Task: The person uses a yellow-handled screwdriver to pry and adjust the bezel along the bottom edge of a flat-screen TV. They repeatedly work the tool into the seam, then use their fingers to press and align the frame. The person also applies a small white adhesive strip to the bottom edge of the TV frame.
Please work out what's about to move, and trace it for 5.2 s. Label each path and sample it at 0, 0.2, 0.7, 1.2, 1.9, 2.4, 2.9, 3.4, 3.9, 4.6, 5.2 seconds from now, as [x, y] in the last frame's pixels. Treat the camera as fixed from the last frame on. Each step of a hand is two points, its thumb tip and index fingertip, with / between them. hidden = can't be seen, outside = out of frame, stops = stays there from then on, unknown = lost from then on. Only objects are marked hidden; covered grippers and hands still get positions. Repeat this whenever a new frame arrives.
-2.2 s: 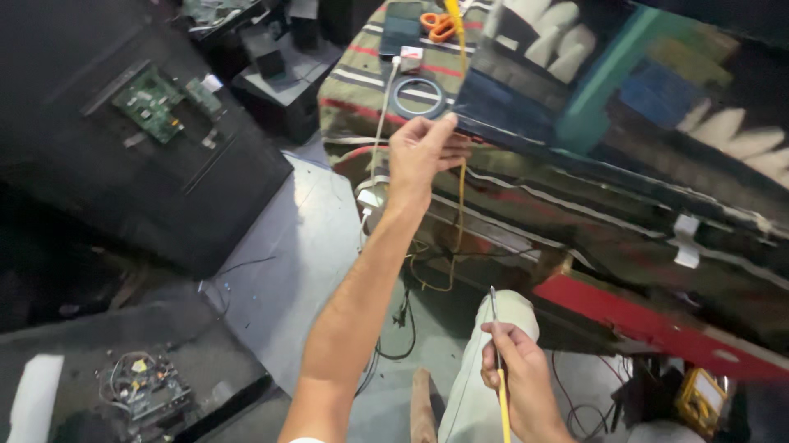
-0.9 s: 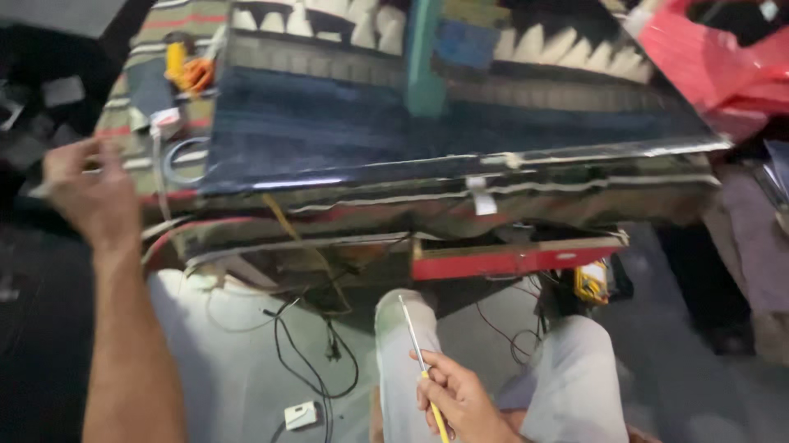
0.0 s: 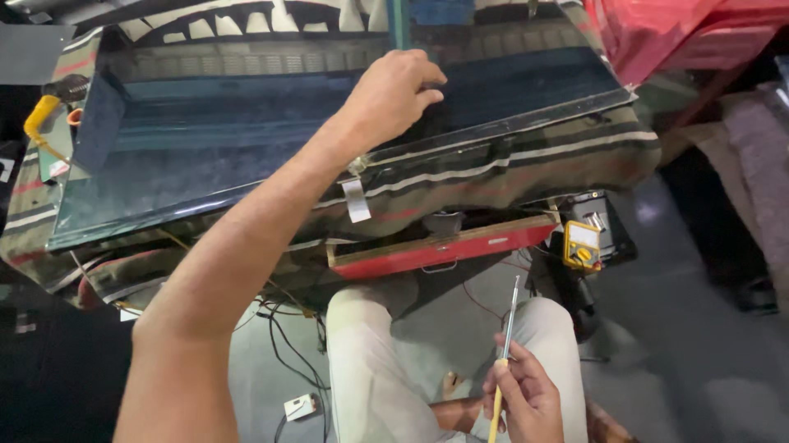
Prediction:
yellow-handled screwdriver: [502, 375] [505, 371] [514, 364] [518, 365] [502, 361] [496, 351] [482, 335] [490, 354] [495, 376] [482, 398] [477, 371]
left hand: [438, 97]/[438, 83] [439, 97]/[440, 86] [453, 92]/[450, 84] [458, 90]/[453, 86] [430, 269]/[427, 266] [435, 257]/[438, 253] [429, 243]/[433, 238] [432, 256]/[439, 249] [433, 265]/[439, 265] [421, 255]/[430, 250] [421, 211]/[438, 210]
right hand: [501, 369]/[498, 338] [504, 365]/[502, 337] [512, 362]/[508, 336] [516, 362]/[511, 335] [499, 362]/[496, 339] [494, 363]/[501, 332] [477, 342]/[481, 307] [482, 358]/[484, 321] [480, 369]/[483, 335] [464, 370]/[464, 331] [456, 332]/[457, 295]

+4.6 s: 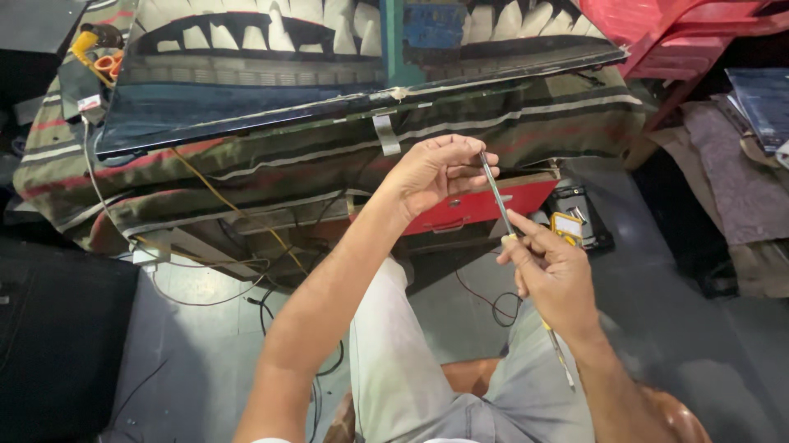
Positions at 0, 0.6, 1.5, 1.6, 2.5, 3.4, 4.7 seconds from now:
yellow-handled screwdriver: [525, 271] [520, 248] [514, 210] [514, 211] [516, 205] [519, 204] [526, 199]
left hand: [470, 146]/[476, 147] [469, 112]/[480, 118] [456, 76]/[471, 95] [456, 77]/[471, 95] [457, 75]/[469, 91] [457, 77]/[471, 91] [462, 76]/[475, 89]
right hand: [509, 246]/[507, 215] [502, 211]/[500, 184] [493, 166]/[490, 146] [494, 165]/[490, 145] [495, 159]/[490, 139] [499, 158]/[491, 141] [510, 156]/[499, 140]

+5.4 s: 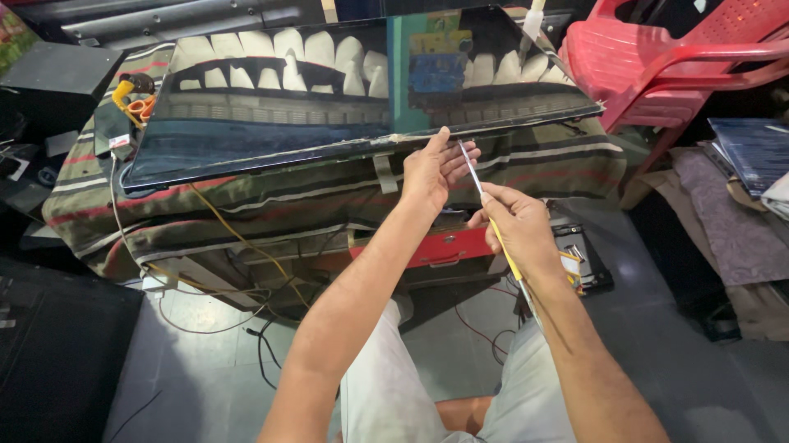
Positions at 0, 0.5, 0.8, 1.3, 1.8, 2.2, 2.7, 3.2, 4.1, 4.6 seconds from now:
yellow-handled screwdriver: [503, 242] [502, 245] [500, 245] [498, 248] [502, 252] [505, 260] [509, 259] [503, 260] [494, 249] [493, 248]
left hand: [444, 130]/[456, 140] [442, 129]/[456, 141] [442, 130]/[455, 142] [441, 130]/[452, 142] [449, 136]/[457, 145] [450, 143]/[458, 149] [452, 145]/[460, 150] [445, 134]/[457, 149] stops
right hand: [487, 198]/[475, 187] [486, 199]/[475, 188] [483, 198]/[472, 187] [482, 198]/[468, 191] [485, 204]/[473, 194] [488, 210]/[475, 200] [493, 212]/[476, 204] [488, 208]/[473, 199] [479, 198]/[465, 192] [478, 194]/[464, 192]

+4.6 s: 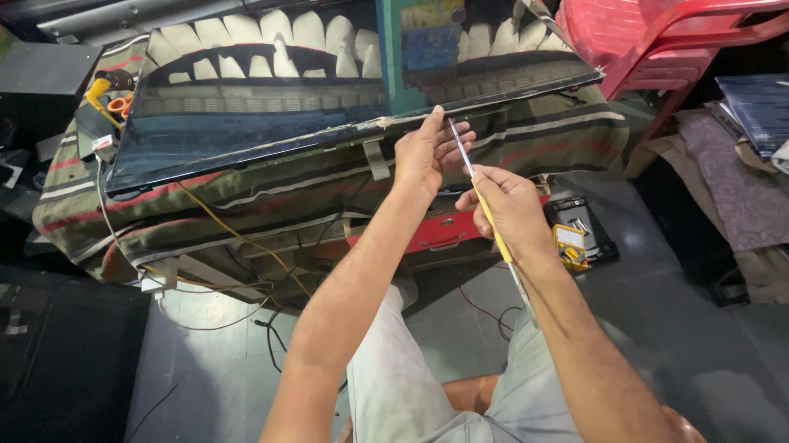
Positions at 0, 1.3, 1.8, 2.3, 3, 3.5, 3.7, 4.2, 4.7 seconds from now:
yellow-handled screwdriver: [494, 228] [497, 219] [495, 218] [495, 216] [495, 217] [499, 209] [493, 230] [486, 227] [496, 205]
left hand: [438, 109]/[449, 122] [439, 103]/[446, 114] [437, 103]/[444, 115] [437, 98]/[446, 114] [436, 100]/[447, 114] [437, 97]/[448, 115] [440, 106]/[453, 125] [456, 120]/[469, 131] [433, 96]/[453, 117]
right hand: [477, 173]/[462, 172] [474, 159]/[460, 172] [467, 152]/[462, 167] [455, 142]/[461, 158] [455, 130]/[457, 148] [459, 123]/[461, 138] [461, 133]/[461, 156] [485, 257]/[491, 221] [498, 234]/[499, 198]

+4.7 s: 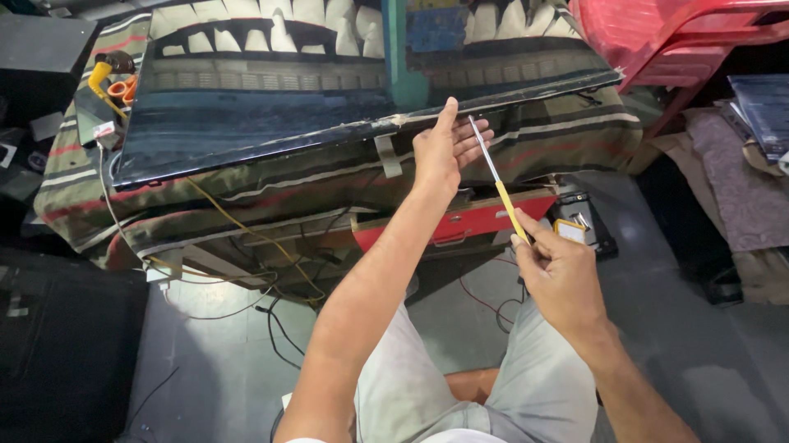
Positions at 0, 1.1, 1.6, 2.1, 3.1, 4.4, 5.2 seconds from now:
yellow-handled screwdriver: [513, 215] [513, 217] [511, 210] [516, 215] [657, 213] [687, 167] [690, 166]
left hand: [451, 100]/[470, 120] [456, 99]/[465, 114] [455, 99]/[465, 113] [455, 99]/[463, 113] [572, 99]/[578, 119] [611, 67]/[618, 79] [608, 67]/[615, 79]
right hand: [514, 244]/[516, 209] [513, 240]/[515, 206] [513, 230]/[511, 200] [526, 225]/[511, 206] [659, 242]/[659, 217] [688, 187]/[688, 161] [688, 187]/[693, 156]

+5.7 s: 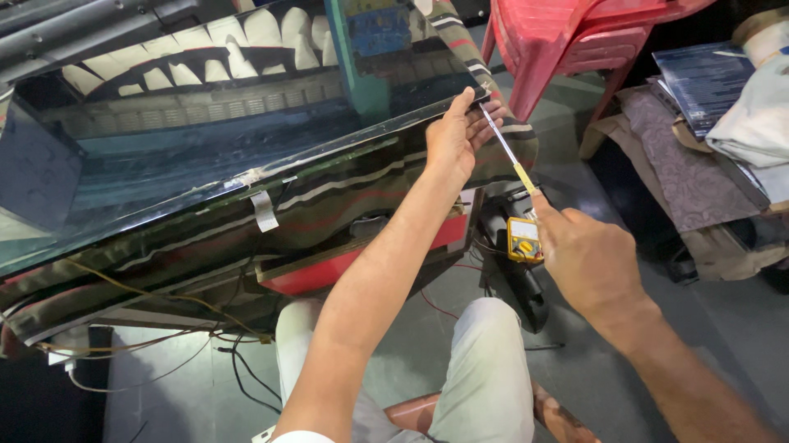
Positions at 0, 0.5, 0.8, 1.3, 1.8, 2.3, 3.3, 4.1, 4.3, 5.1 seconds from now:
yellow-handled screwdriver: [535, 197] [537, 196] [540, 188] [538, 188] [360, 297] [213, 353] [134, 351] [44, 368] [45, 367] [32, 380]
left hand: [468, 90]/[483, 98] [468, 90]/[481, 99] [467, 91]/[481, 98] [470, 85]/[487, 91] [288, 221]/[304, 219] [122, 259]/[149, 252] [24, 277]/[59, 265] outside outside outside
right hand: [540, 229]/[536, 196] [548, 241]/[538, 197] [556, 223]/[544, 188] [548, 205]/[546, 180] [371, 325]/[367, 291] [222, 381]/[218, 345] [147, 379]/[141, 346] [48, 387]/[54, 373] [49, 387]/[53, 373] [32, 395]/[43, 388]

